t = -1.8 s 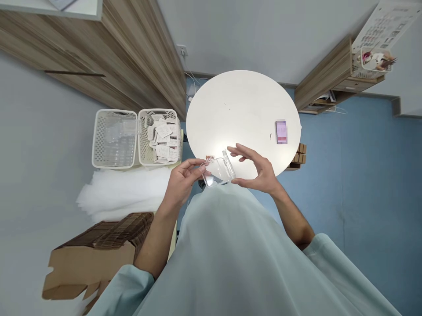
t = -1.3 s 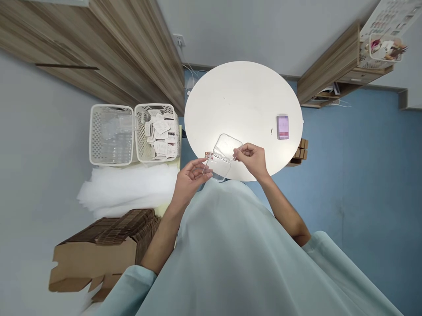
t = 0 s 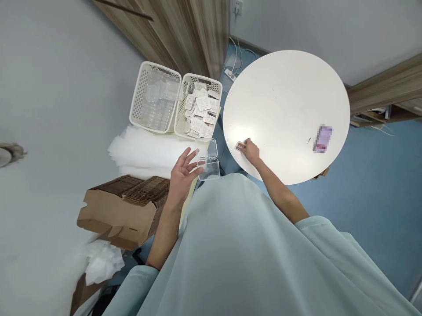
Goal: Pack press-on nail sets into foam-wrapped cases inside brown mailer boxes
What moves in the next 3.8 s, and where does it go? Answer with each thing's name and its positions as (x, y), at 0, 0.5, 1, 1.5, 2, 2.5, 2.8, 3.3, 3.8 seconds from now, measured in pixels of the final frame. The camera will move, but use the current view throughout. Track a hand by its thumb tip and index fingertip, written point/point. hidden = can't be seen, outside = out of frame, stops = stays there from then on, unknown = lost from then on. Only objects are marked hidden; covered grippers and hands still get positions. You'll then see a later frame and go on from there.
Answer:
clear hinged plastic case: (209, 161) (248, 158) (275, 158) (278, 160) (277, 164) (272, 169) (270, 167) (267, 167) (258, 162)
card of reddish press-on nails: (241, 147) (278, 145) (284, 164) (277, 171) (276, 177) (275, 173) (274, 168) (271, 167) (260, 164)
left hand: (203, 168)/(191, 147) (245, 165)/(235, 139) (273, 167)/(263, 137) (277, 168)/(266, 138) (272, 172)/(265, 144) (261, 162)/(256, 144) (260, 162)/(256, 143) (261, 165)/(256, 144) (251, 167)/(244, 149)
right hand: (242, 148)/(244, 145) (282, 146)/(284, 141) (285, 165)/(285, 158) (277, 170)/(275, 163) (300, 145)/(287, 150) (296, 171)/(287, 161) (282, 182)/(277, 175) (276, 178)/(271, 180) (265, 171)/(261, 174)

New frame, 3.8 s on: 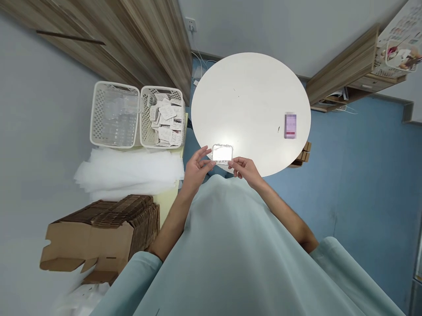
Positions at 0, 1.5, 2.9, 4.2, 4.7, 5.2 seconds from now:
clear hinged plastic case: (222, 154) (212, 151) hidden hidden (218, 149) (219, 151)
card of reddish press-on nails: (222, 156) (212, 151) hidden hidden (219, 150) (220, 151)
white foam wrapping sheet: hidden hidden (214, 139) (249, 130) (243, 139) (241, 144)
left hand: (216, 161)/(208, 146) (152, 177)/(146, 172) (218, 161)/(217, 135) (241, 135)/(235, 138) (224, 137)/(223, 136) (216, 158)/(219, 146)
right hand: (228, 161)/(229, 166) (195, 163)/(198, 163) (224, 135)/(227, 134) (268, 133)/(266, 136) (260, 132)/(261, 134) (260, 133)/(262, 133)

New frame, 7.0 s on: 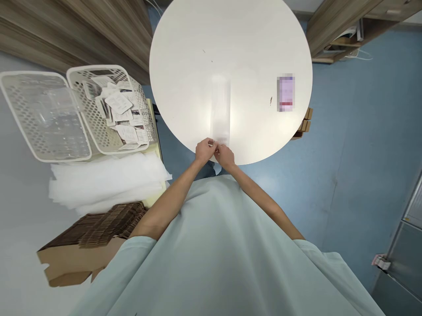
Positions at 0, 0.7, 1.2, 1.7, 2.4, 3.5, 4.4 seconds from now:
left hand: (216, 142)/(215, 143) (211, 141)/(212, 143) (226, 149)/(224, 136) (218, 159)/(224, 144) (218, 146)/(216, 141) (218, 144)/(220, 132) (215, 140)/(214, 130)
right hand: (215, 150)/(214, 152) (223, 143)/(226, 143) (224, 143)/(226, 144) (226, 147)/(229, 152) (227, 142)/(225, 140) (225, 143)/(220, 133) (225, 138)/(225, 133)

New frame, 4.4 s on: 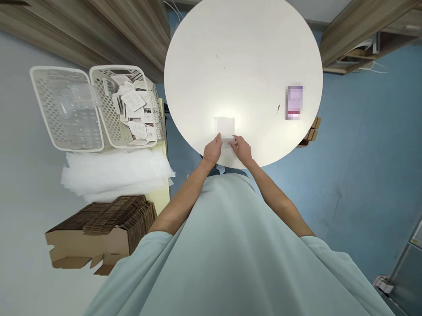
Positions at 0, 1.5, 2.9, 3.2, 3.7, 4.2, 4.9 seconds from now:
white foam wrapping sheet: (225, 130) (227, 138) (202, 143) stops
left hand: (221, 142)/(220, 133) (225, 140)/(223, 127) (190, 143)/(186, 130) (177, 160)/(168, 149) (158, 219)/(140, 220) (127, 242)/(115, 241) (130, 243)/(123, 236)
right hand: (230, 141)/(231, 136) (230, 136)/(229, 132) (203, 146)/(212, 150) (211, 151)/(219, 155) (205, 168)/(211, 170) (177, 198)/(185, 196) (127, 252)/(132, 241)

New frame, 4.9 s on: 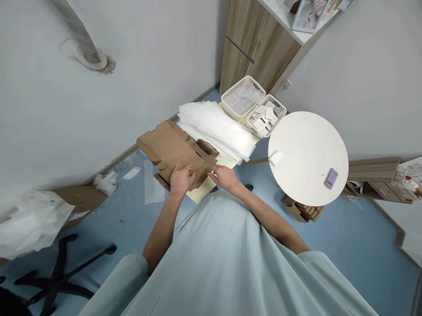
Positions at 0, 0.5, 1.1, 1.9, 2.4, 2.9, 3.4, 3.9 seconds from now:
brown cardboard mailer box: (173, 154) (174, 156) (174, 152) (213, 113) (327, 148) (317, 167) (303, 160) (296, 159)
left hand: (195, 173)/(193, 165) (197, 175)/(197, 168) (195, 171)/(197, 170) (215, 149)/(225, 134) (317, 165)/(334, 165) (313, 176)/(320, 180) (301, 177)/(303, 178) (297, 170)/(300, 169)
right hand: (209, 174)/(210, 171) (209, 174)/(209, 171) (207, 178)/(204, 173) (267, 154)/(264, 145) (350, 171)/(342, 171) (328, 187)/(324, 188) (319, 174)/(318, 169) (310, 166)/(314, 160)

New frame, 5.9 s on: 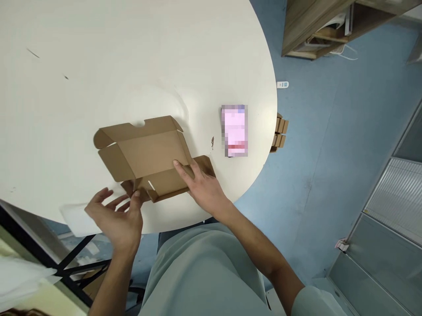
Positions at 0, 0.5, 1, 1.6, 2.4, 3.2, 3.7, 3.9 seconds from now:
white foam wrapping sheet: (80, 219) (80, 219) (80, 219) (80, 219) (80, 219) (90, 219) (109, 247) (130, 247)
brown cardboard mailer box: (150, 163) (162, 162) (165, 165) (171, 168) (161, 180) (152, 197) (142, 204) (142, 204)
left hand: (142, 193)/(116, 189) (155, 193)/(146, 191) (154, 195)/(155, 193) (158, 202)/(161, 197) (149, 213)/(151, 211) (95, 230)/(72, 227) (96, 259)/(91, 251) (120, 259)/(121, 244)
right hand: (193, 185)/(172, 161) (191, 188)/(175, 161) (200, 192)/(191, 167) (198, 190)/(201, 191) (190, 196)/(193, 195) (174, 229)/(179, 227) (128, 263)/(119, 238) (142, 257)/(134, 234)

